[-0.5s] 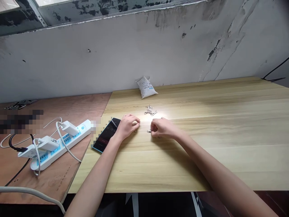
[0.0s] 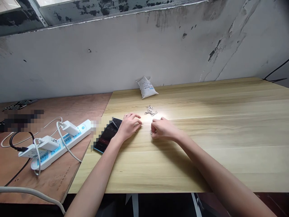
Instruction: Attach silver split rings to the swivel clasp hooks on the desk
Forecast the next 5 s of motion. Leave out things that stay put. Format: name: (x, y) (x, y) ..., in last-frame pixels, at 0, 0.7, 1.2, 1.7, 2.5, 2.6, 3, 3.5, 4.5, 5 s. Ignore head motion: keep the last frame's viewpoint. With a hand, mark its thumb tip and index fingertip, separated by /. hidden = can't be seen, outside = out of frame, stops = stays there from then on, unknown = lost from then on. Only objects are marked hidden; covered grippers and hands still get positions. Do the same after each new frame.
silver swivel clasp hook: (152, 133) (149, 127) (147, 123) (146, 124) (146, 125) (146, 126) (145, 125) (145, 120) (152, 119) hidden
silver split ring: (142, 124) (143, 125) (144, 126) (144, 126) (144, 127) (144, 127) (143, 125) (143, 119) (149, 120) hidden
left hand: (141, 124)/(141, 125) (142, 125)/(142, 126) (144, 127)/(143, 128) (144, 126)/(144, 128) (144, 126)/(143, 129) (144, 126)/(143, 129) (142, 125)/(142, 126) (144, 118)/(144, 119) (139, 124)/(140, 120) (135, 127)/(136, 128)
right hand: (154, 134)/(155, 134) (151, 127)/(151, 130) (150, 123)/(147, 124) (148, 123)/(147, 125) (148, 124)/(147, 126) (148, 124)/(147, 126) (147, 124)/(145, 125) (147, 122)/(147, 124) (154, 119)/(153, 120) (166, 123)/(171, 127)

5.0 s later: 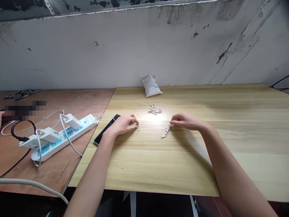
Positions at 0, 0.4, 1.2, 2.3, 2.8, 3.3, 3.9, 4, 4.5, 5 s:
silver swivel clasp hook: (169, 127) (170, 126) (168, 122) hidden hidden hidden hidden hidden (164, 124) (161, 128)
silver split ring: (138, 125) (142, 126) (145, 126) (150, 122) (148, 123) (150, 122) (147, 120) (145, 119) (143, 118) (142, 123)
silver split ring: hidden hidden hidden hidden (149, 123) (151, 122) (147, 126) (146, 129) stops
left hand: (138, 125)/(139, 126) (141, 125)/(143, 127) (144, 125)/(144, 128) (151, 123)/(151, 124) (148, 124)/(149, 125) (150, 124)/(150, 126) (148, 122)/(146, 123) (145, 120)/(144, 122) (143, 118)/(143, 120) (141, 121)/(141, 124)
right hand: (170, 123)/(175, 127) (172, 129)/(171, 128) (172, 124)/(168, 123) (150, 119)/(153, 127) (150, 122)/(151, 125) (151, 121)/(154, 125) (148, 125)/(148, 129) (148, 128)/(148, 131) (166, 124)/(169, 125) (164, 132)/(165, 132)

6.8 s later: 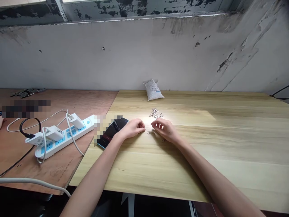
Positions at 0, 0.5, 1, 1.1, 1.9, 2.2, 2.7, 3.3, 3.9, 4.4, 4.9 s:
silver split ring: (145, 129) (148, 128) (148, 124) (148, 124) (148, 124) (148, 124) (148, 123) (148, 124) (149, 124) (150, 122) (150, 122)
left hand: (146, 129)/(145, 130) (147, 126)/(146, 128) (146, 125)/(146, 126) (146, 125)/(146, 126) (147, 124)/(146, 125) (147, 124)/(147, 125) (147, 124)/(147, 125) (148, 125)/(147, 126) (149, 124)/(148, 125) (151, 122)/(149, 123) (150, 122)/(149, 123)

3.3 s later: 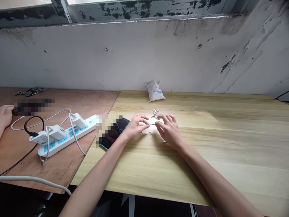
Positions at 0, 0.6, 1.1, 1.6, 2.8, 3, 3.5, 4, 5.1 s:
silver split ring: (150, 134) (150, 134) (150, 134) (150, 134) (150, 134) (150, 134) (150, 132) (149, 128) (150, 127)
silver swivel clasp hook: (165, 142) (165, 142) (165, 142) (165, 142) (165, 142) (165, 142) (164, 142) (161, 136) (155, 127)
right hand: (158, 124)/(156, 126) (156, 126)/(154, 128) (155, 124)/(155, 126) (156, 124)/(154, 125) (157, 128)/(158, 131) (160, 125)/(159, 125) (167, 144)/(169, 143) (166, 137)/(165, 138) (156, 129)/(155, 131)

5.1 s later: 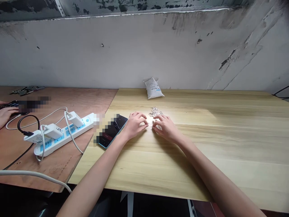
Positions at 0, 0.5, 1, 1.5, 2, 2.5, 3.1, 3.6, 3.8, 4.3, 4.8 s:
silver split ring: (148, 125) (149, 125) (150, 125) (150, 125) (151, 122) (148, 125) (151, 124) (155, 121) hidden hidden hidden
silver split ring: (139, 131) (139, 131) (139, 131) (139, 131) (139, 131) (139, 131) (139, 131) (139, 131) (139, 131) (141, 129) (145, 123)
silver swivel clasp hook: (175, 137) (175, 137) (175, 137) (175, 137) (175, 137) (175, 137) (175, 137) (175, 137) (175, 137) (170, 134) (159, 125)
left hand: (149, 125)/(147, 126) (149, 126)/(148, 127) (149, 126)/(148, 127) (151, 124)/(150, 125) (152, 122)/(150, 120) (149, 125)/(147, 127) (150, 123)/(149, 125) (142, 127)/(142, 126) (141, 132)/(140, 132) (141, 130)/(141, 131) (145, 121)/(146, 124)
right hand: (154, 127)/(154, 128) (153, 125)/(153, 126) (153, 125)/(153, 127) (151, 126)/(151, 127) (151, 123)/(147, 123) (151, 126)/(151, 129) (153, 123)/(152, 126) (157, 120)/(157, 124) (164, 120)/(165, 124) (180, 133)/(182, 140) (160, 127)/(160, 128)

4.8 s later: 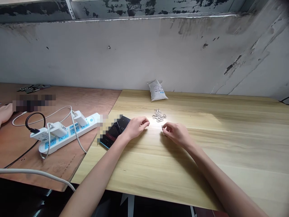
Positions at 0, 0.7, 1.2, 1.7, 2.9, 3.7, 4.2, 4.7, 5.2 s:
silver split ring: (149, 125) (152, 127) (153, 127) (153, 127) (155, 127) (153, 129) stops
silver swivel clasp hook: (163, 128) (159, 128) (157, 128) (157, 128) (158, 128) (158, 126) (156, 128) stops
left hand: (148, 123)/(149, 126) (153, 127)/(153, 127) (152, 127)/(153, 128) (151, 127)/(154, 127) (155, 127)/(156, 128) (153, 129)/(153, 130) (152, 129)/(153, 130) stops
right hand: (163, 129)/(163, 131) (159, 128)/(160, 128) (159, 128)/(158, 128) (158, 129)/(157, 129) (159, 129)/(157, 129) (160, 127)/(159, 128) (158, 129)/(157, 129) stops

